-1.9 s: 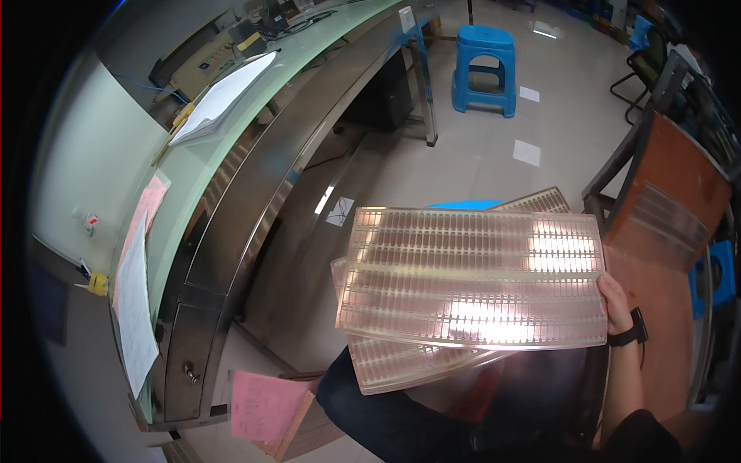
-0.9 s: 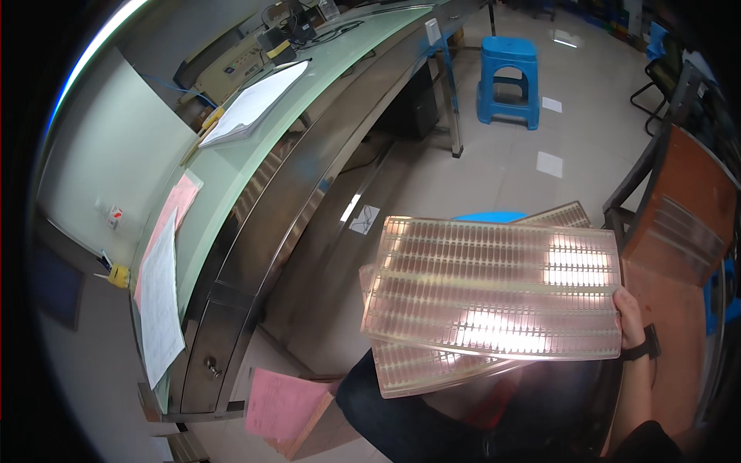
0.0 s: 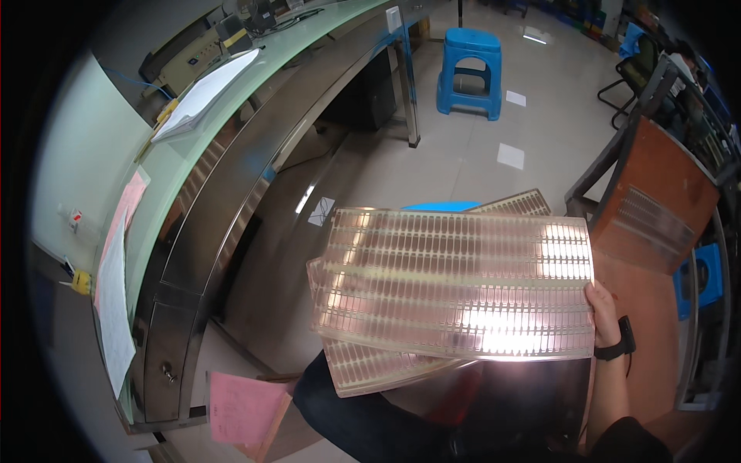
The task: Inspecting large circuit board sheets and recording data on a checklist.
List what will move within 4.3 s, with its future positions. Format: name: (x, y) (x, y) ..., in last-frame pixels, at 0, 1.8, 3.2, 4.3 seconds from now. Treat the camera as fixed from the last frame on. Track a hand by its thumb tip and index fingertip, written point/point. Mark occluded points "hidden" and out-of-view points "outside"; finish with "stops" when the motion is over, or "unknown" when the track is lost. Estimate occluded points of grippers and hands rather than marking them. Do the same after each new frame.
copper circuit board sheet: (459, 284) (433, 257) (440, 297) (449, 309)
right hand: (589, 283)/(575, 279) (614, 284)/(573, 276) (623, 260)/(608, 250) (615, 265)/(591, 267)

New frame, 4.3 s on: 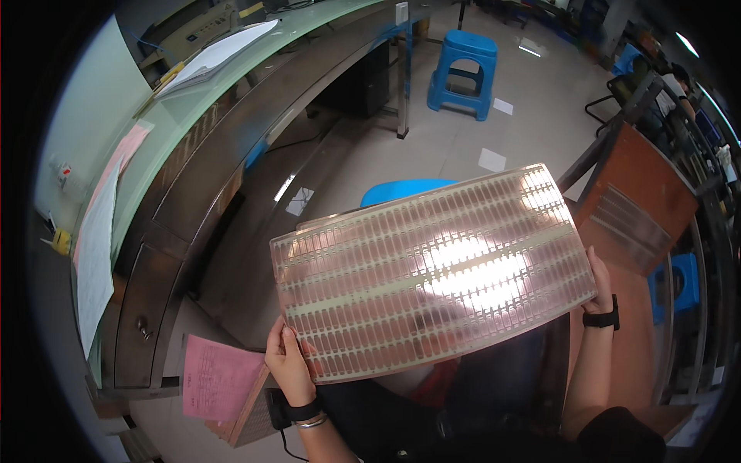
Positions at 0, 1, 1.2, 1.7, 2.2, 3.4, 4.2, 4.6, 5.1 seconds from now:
copper circuit board sheet: (438, 274) (468, 266) (468, 265) (422, 215) (449, 233) (460, 270) (453, 271) (448, 266) (449, 266)
stack of copper circuit board sheets: (332, 298) (332, 298) (332, 298) (332, 298) (332, 298) (453, 278) (448, 279) stops
left hand: (286, 329)/(285, 316) (285, 327)/(279, 317) (283, 328)/(277, 315) (370, 339)/(359, 300) (405, 347)/(393, 310) (322, 338)/(345, 317) (315, 335)/(337, 312) (311, 337)/(336, 313) (309, 338)/(334, 315)
right hand: (592, 248)/(570, 249) (603, 255)/(577, 247) (598, 262)/(573, 251) (560, 297)/(549, 271) (566, 272)/(535, 261) (602, 250)/(591, 243) (598, 252)/(588, 246) stops

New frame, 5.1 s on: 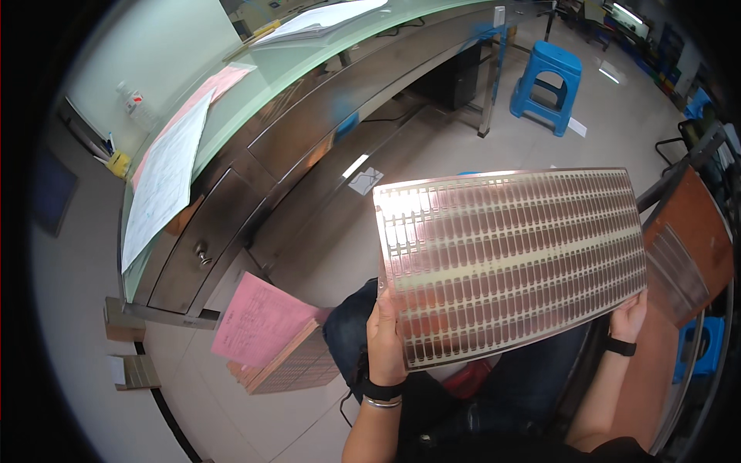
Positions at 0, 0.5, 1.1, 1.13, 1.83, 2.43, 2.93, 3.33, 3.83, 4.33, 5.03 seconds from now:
copper circuit board sheet: (518, 262) (517, 259) (518, 259) (518, 259) (518, 254) (494, 246) (484, 251) (482, 245) (495, 259) (495, 252) (494, 261)
stack of copper circuit board sheets: (518, 266) (518, 263) (518, 263) (518, 263) (518, 259) hidden hidden hidden (496, 264) (496, 255) hidden
left hand: (376, 298)/(404, 282) (378, 294)/(402, 279) (385, 291)/(402, 275) (385, 291)/(402, 275) (381, 292)/(399, 274) (335, 293)/(355, 296) (312, 296)/(330, 295) (311, 295)/(327, 297) (376, 275)/(375, 267) (377, 270)/(377, 261) (368, 331)/(371, 316)
right hand: (644, 285)/(637, 274) (646, 287)/(640, 274) (647, 287)/(640, 274) (646, 287)/(640, 274) (639, 281)/(632, 268) (629, 280)/(627, 264) (615, 288)/(612, 265) (606, 290)/(604, 265) (616, 276)/(610, 269) (612, 267)/(613, 262) (533, 15)/(528, 20)

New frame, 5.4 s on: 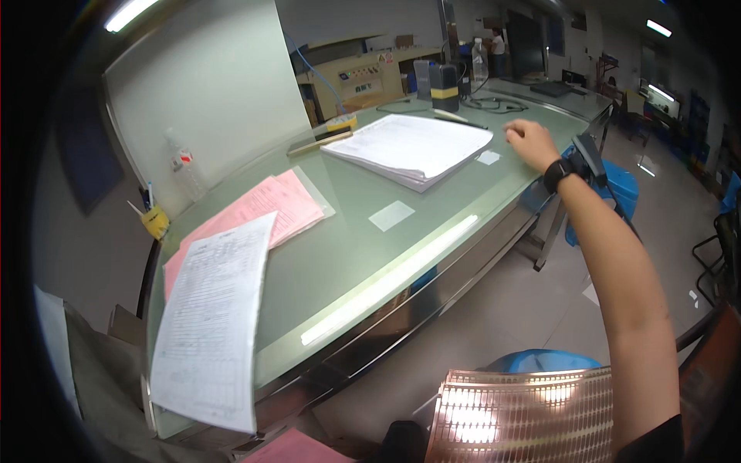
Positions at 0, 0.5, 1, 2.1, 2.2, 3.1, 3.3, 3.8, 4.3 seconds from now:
white pen-shaped tool: (452, 116) (452, 116) (451, 116) (602, 411) (603, 431) (604, 456) (602, 457) outside outside
left hand: outside outside outside outside outside outside outside outside outside/(408, 455)
right hand: (508, 132)/(505, 127) (458, 110)/(465, 116) (459, 111)/(464, 121) (618, 402)/(621, 386) (616, 419)/(617, 409) (581, 453)/(575, 452) (579, 453)/(573, 451) outside outside

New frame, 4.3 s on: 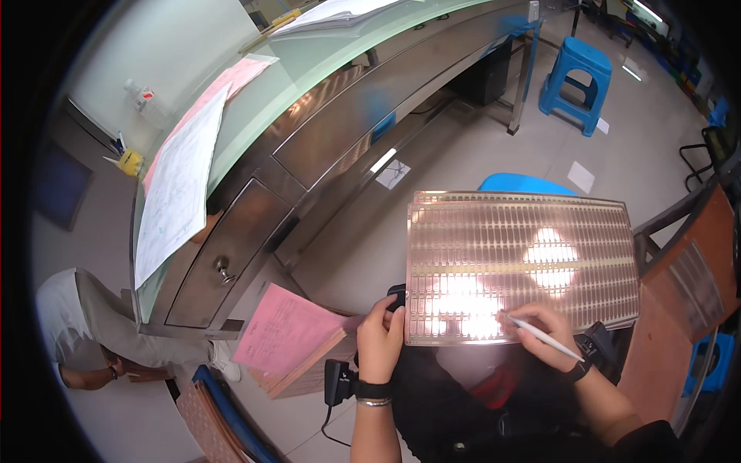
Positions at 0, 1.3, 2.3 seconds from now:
copper circuit board sheet: (526, 269) (559, 268) (543, 273)
white pen-shaped tool: (546, 338) (526, 330) (518, 342)
left hand: (401, 310)/(396, 301) (473, 297)/(481, 268) (463, 300)/(475, 271)
right hand: (520, 332)/(514, 320) (493, 332)/(498, 327) (485, 336)/(492, 330)

